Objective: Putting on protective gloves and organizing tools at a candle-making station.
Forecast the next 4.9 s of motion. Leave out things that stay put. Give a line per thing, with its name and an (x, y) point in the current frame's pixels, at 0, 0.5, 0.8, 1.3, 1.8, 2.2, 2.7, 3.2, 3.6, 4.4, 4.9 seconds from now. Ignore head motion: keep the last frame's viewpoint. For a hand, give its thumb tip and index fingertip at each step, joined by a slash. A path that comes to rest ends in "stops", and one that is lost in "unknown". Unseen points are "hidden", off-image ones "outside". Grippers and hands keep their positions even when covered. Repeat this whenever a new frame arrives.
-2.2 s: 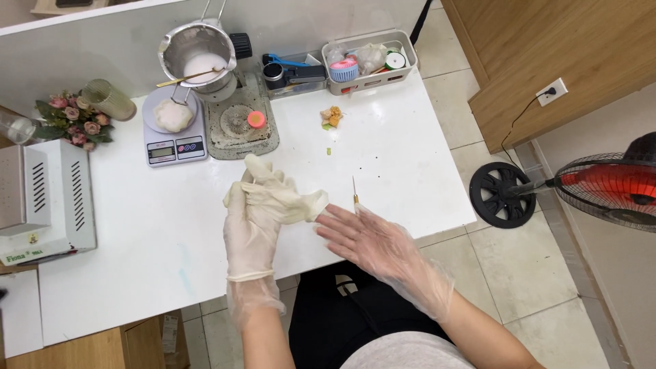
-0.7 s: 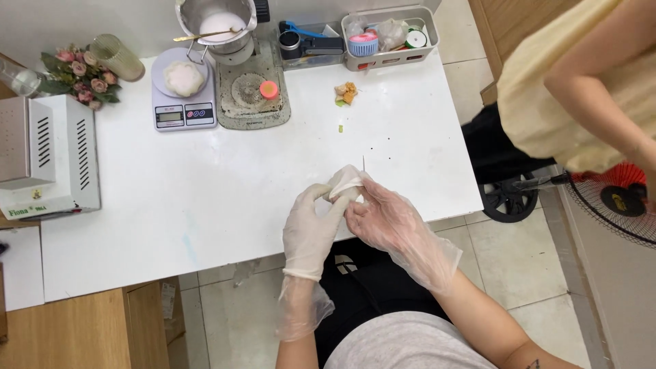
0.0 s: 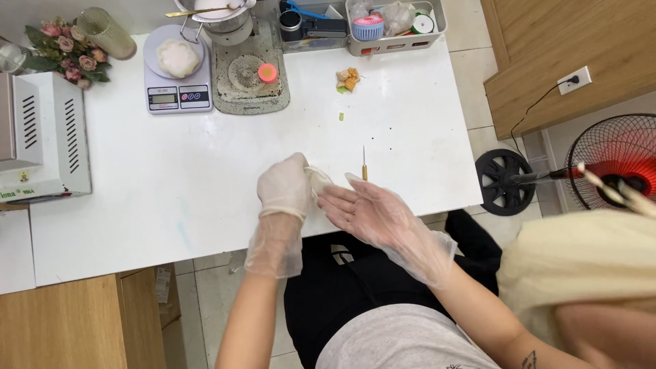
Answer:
white latex glove: (317, 182) (334, 150) (342, 158) (322, 189) (313, 175) (325, 191) (334, 187) (357, 175) (357, 177) (363, 210) (372, 200)
left hand: (305, 169)/(302, 170) (329, 147)/(312, 147) (335, 144)/(325, 139) (309, 175)/(307, 171) (357, 180)/(358, 180) (378, 202)/(379, 193) (356, 211)/(324, 190) (346, 208)/(335, 190) (368, 219)/(352, 199) (314, 203)/(326, 191) (311, 202)/(312, 178)
right hand: (355, 183)/(327, 189) (392, 130)/(370, 130) (362, 153)/(355, 155) (321, 196)/(319, 188) (338, 209)/(334, 186) (361, 197)/(354, 193) (348, 184)/(328, 187) (360, 170)/(348, 166) (369, 184)/(352, 171) (385, 191)/(352, 189) (402, 169)/(340, 166)

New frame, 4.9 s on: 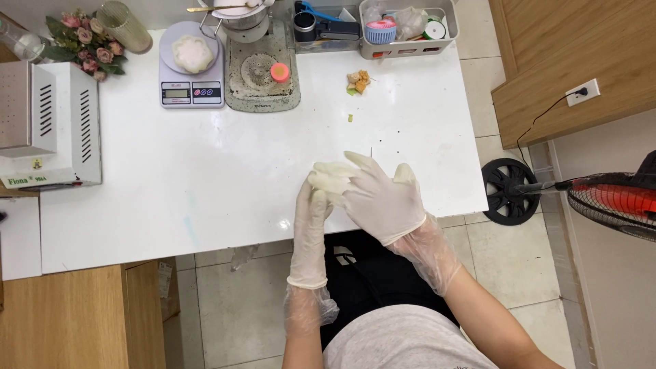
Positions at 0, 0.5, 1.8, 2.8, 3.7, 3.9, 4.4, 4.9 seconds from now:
white latex glove: (377, 197) (372, 205) (379, 146) (389, 131) (405, 138) (386, 130) (419, 136) (439, 134)
left hand: (317, 196)/(318, 174) (328, 184)/(343, 180) (413, 226)/(399, 235) (386, 169)/(383, 164) (385, 159)/(384, 126) (382, 157)/(372, 124) (377, 178)/(363, 176) (408, 198)/(401, 205)
right hand: (408, 166)/(347, 162) (389, 179)/(352, 170) (402, 124)/(375, 105) (420, 135)/(382, 107) (402, 139)/(408, 101) (395, 137)/(384, 102) (411, 139)/(432, 92) (483, 106)/(460, 77)

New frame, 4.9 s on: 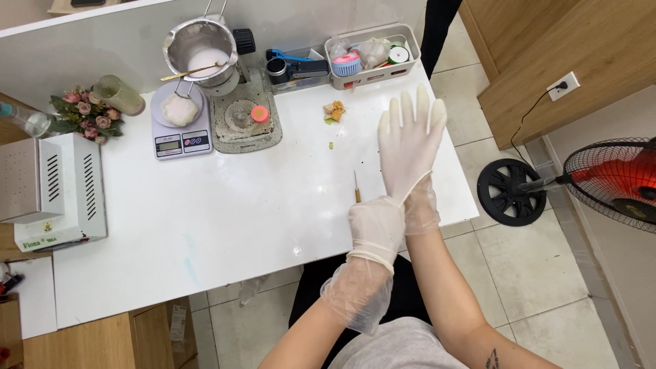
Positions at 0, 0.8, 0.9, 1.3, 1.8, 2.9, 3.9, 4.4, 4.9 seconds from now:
white latex glove: (409, 147) (381, 153) (378, 164) (399, 173) (414, 157) (374, 174) (378, 174) (374, 181) (362, 176)
left hand: (392, 210)/(387, 218) (371, 192)/(364, 193) (383, 199)/(375, 202) (388, 227)/(388, 230) (380, 210)/(376, 200) (369, 233)/(358, 241) (349, 223)/(346, 217) (369, 232)/(360, 223) (368, 239)/(363, 239)
right hand: (441, 116)/(419, 92) (347, 141)/(365, 110) (348, 160)/(362, 131) (424, 135)/(414, 117) (434, 111)/(399, 65) (355, 129)/(354, 102) (404, 119)/(364, 101) (393, 125)/(361, 106) (371, 128)/(350, 104)

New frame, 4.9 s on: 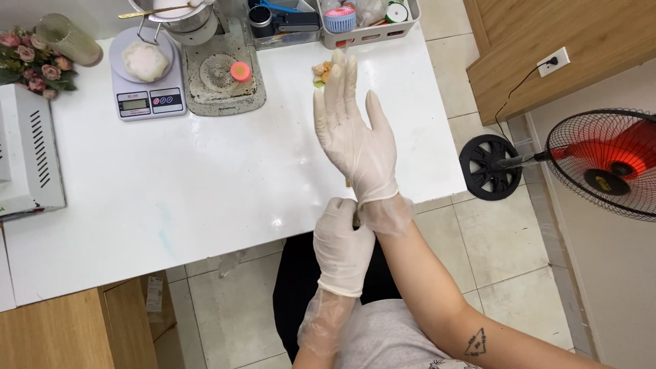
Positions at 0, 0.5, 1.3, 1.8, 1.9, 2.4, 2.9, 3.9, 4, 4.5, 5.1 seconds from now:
white latex glove: (361, 144) (388, 134) (361, 142) (362, 148) (361, 149) (362, 153) (352, 163) (339, 158) (341, 161) (353, 153) (403, 129)
left hand: (362, 213)/(356, 212) (358, 228)/(344, 226) (393, 215)/(373, 199) (370, 212)/(355, 196) (372, 210)/(359, 194) (371, 209)/(367, 200) (363, 209)/(348, 219) (344, 211)/(332, 216) (347, 218)/(335, 224) (360, 235)/(355, 246) (439, 179)/(412, 145)
right hand: (374, 89)/(354, 57) (404, 64)/(354, 45) (307, 115)/(316, 75) (316, 118)/(319, 93) (317, 120)/(318, 96) (316, 119)/(306, 108) (303, 134)/(298, 120) (294, 140)/(304, 126) (297, 145)/(307, 130) (313, 134)/(317, 122) (461, 65)/(430, 25)

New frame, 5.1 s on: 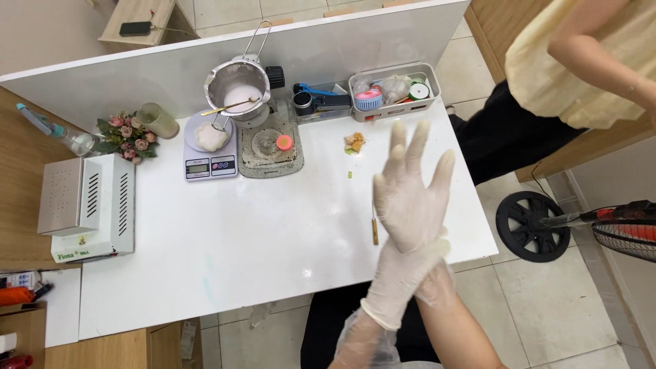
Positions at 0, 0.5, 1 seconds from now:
white latex glove: (412, 200) (405, 207) (397, 204)
left hand: (448, 244)/(424, 211) (369, 222)/(386, 172) (441, 211)/(380, 175)
right hand: (457, 152)/(425, 127) (459, 154)/(399, 116) (441, 153)/(375, 120)

